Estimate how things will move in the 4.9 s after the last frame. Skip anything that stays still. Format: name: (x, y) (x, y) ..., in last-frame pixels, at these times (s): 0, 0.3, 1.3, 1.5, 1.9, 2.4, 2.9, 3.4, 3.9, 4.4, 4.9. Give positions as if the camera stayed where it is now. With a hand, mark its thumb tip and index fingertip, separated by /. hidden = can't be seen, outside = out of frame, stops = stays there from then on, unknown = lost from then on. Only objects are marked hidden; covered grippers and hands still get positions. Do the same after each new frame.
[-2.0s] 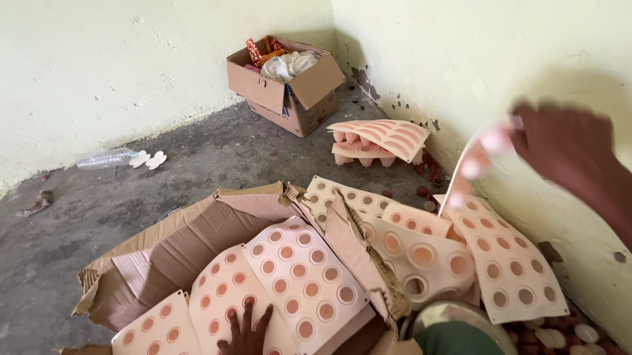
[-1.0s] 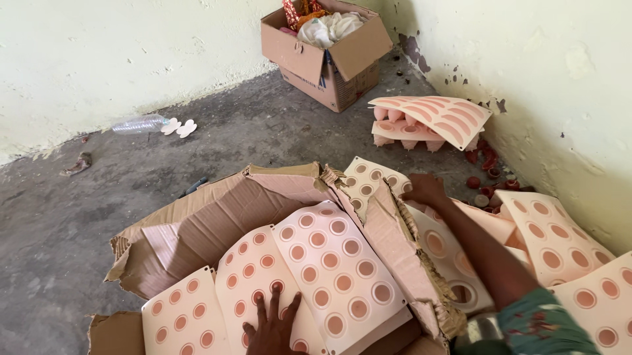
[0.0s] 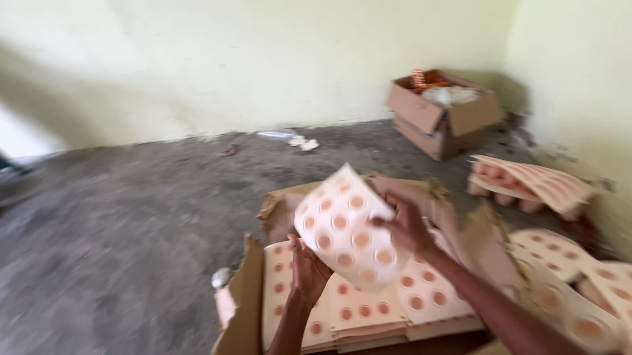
pale pink silicone mold with fifteen round cavities: (350, 228) (354, 256) (351, 248) (351, 250) (351, 260) stops
left hand: (308, 239)/(332, 231) (321, 240)/(320, 228) (308, 229)/(314, 229) (305, 228)/(312, 231) (311, 234)/(319, 237) (308, 227)/(317, 226) (313, 230)/(318, 229) (319, 229)/(327, 231) (316, 227)/(330, 237) (315, 227)/(325, 225) (313, 229)/(323, 225)
right hand: (371, 219)/(375, 203) (378, 239)/(380, 237) (379, 214)/(369, 218) (380, 214)/(370, 218) (373, 221)/(367, 225) (368, 223)/(364, 216) (372, 216)/(367, 217) (378, 211)/(369, 219) stops

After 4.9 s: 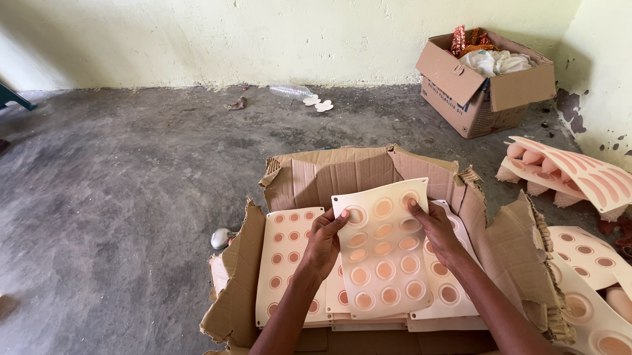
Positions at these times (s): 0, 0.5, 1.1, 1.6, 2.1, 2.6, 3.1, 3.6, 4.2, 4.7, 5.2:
left hand: (345, 212)/(355, 210) (343, 212)/(353, 212) (345, 212)/(355, 212) (343, 212)/(352, 215) (342, 210)/(350, 202) (342, 211)/(352, 209) (339, 211)/(348, 212) (355, 216)/(337, 189) (364, 232)/(354, 219) (363, 233)/(359, 237) (360, 229)/(362, 232)
right hand: (412, 202)/(400, 209) (410, 203)/(400, 211) (410, 202)/(400, 210) (408, 202)/(399, 210) (408, 203)/(399, 211) (408, 203)/(398, 211) (405, 204)/(397, 212) (389, 219)/(391, 211) (387, 221)/(389, 209) (387, 220)/(386, 213) (385, 222)/(385, 212)

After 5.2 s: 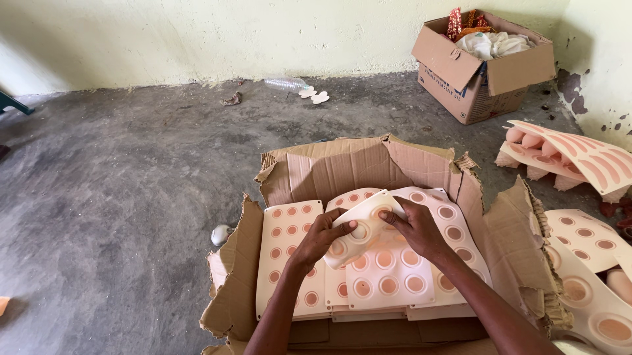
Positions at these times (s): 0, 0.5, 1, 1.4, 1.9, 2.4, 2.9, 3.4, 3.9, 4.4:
pale pink silicone mold with fifteen round cavities: (381, 246) (381, 244) (382, 245) (381, 245) (377, 256) (387, 263) (385, 271) stops
left hand: (355, 222)/(358, 225) (356, 224)/(358, 229) (353, 226)/(358, 229) (355, 225)/(357, 236) (347, 221)/(359, 230) (358, 225)/(345, 215) (366, 238)/(360, 221) (367, 238)/(363, 232) (357, 239)/(356, 226) (362, 235)/(368, 227)
right hand: (380, 213)/(381, 203) (380, 214)/(382, 202) (381, 214)/(382, 203) (382, 214)/(382, 205) (387, 208)/(380, 220) (381, 213)/(391, 227) (371, 223)/(376, 224) (373, 224)/(389, 228) (373, 225)/(383, 231) (373, 223)/(372, 230)

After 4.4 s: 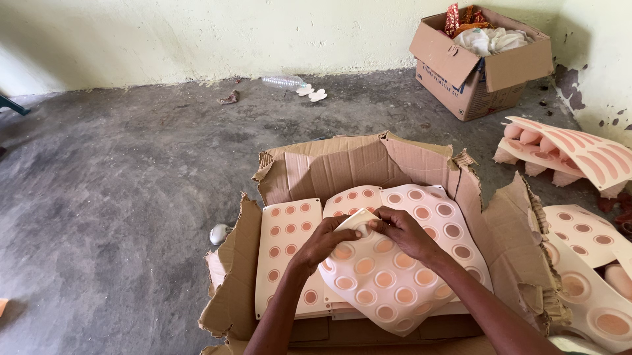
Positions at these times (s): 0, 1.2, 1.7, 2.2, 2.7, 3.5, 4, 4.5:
pale pink silicone mold with fifteen round cavities: (384, 272) (385, 278) (380, 277) (376, 279) (377, 279) (376, 279) (371, 279) (371, 274)
left hand: (358, 234)/(365, 226) (354, 236)/(358, 226) (350, 215)/(353, 229) (348, 214)/(350, 222) (351, 216)/(351, 223) (347, 214)/(356, 228) (336, 208)/(344, 224) (331, 202)/(331, 220)
right hand: (370, 221)/(369, 229) (369, 221)/(368, 228) (367, 234)/(358, 221) (368, 238)/(360, 230) (369, 229)/(357, 228) (367, 237)/(362, 242) (366, 247)/(374, 250) (367, 241)/(363, 245)

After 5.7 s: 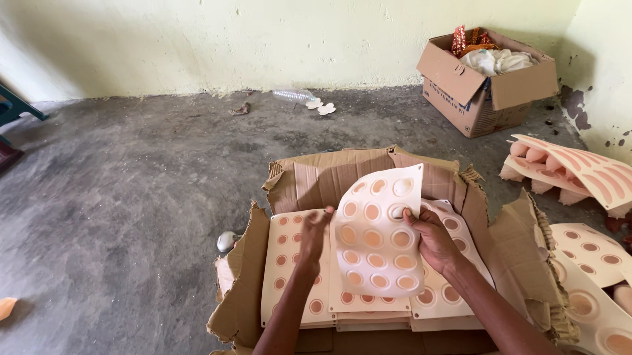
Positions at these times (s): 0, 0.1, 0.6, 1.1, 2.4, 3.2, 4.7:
pale pink silicone mold with fifteen round cavities: (374, 237) (374, 238) (375, 243) (381, 251) (382, 260) (388, 241) (393, 248)
left hand: (329, 210)/(318, 213) (346, 219)/(340, 224) (358, 227)/(351, 222) (365, 240)/(361, 222) (353, 246)/(358, 245) (353, 223)/(357, 227) (355, 230)/(364, 228)
right hand: (408, 216)/(402, 216) (407, 215)/(402, 216) (403, 214)/(393, 211) (397, 214)/(388, 218) (390, 219)/(379, 226) (410, 205)/(406, 205) (404, 207)/(399, 212)

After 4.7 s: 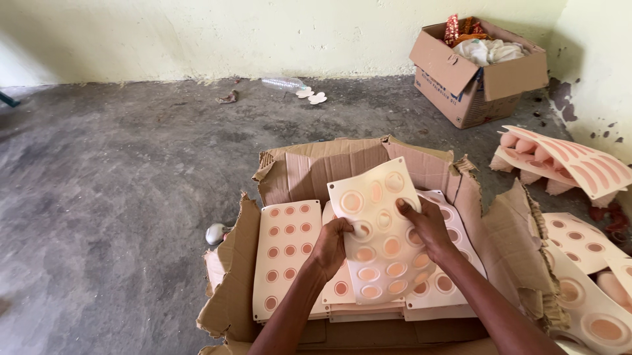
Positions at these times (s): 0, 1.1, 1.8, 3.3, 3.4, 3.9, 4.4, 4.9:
pale pink silicone mold with fifteen round cavities: (388, 242) (385, 228) (389, 231) (374, 220) (374, 220) (374, 220) (371, 221) (362, 220)
left hand: (350, 224)/(359, 222) (358, 222)/(360, 222) (359, 217)/(369, 223) (356, 219)/(359, 218) (355, 220)/(359, 216) (354, 223)/(356, 216) (348, 228)/(351, 218) (341, 222)/(342, 215)
right hand: (399, 201)/(394, 206) (419, 190)/(408, 194) (419, 191)/(408, 194) (393, 223)/(387, 200) (392, 223)/(387, 200) (390, 220)/(388, 201) (386, 221)/(385, 200) (391, 209)/(385, 203)

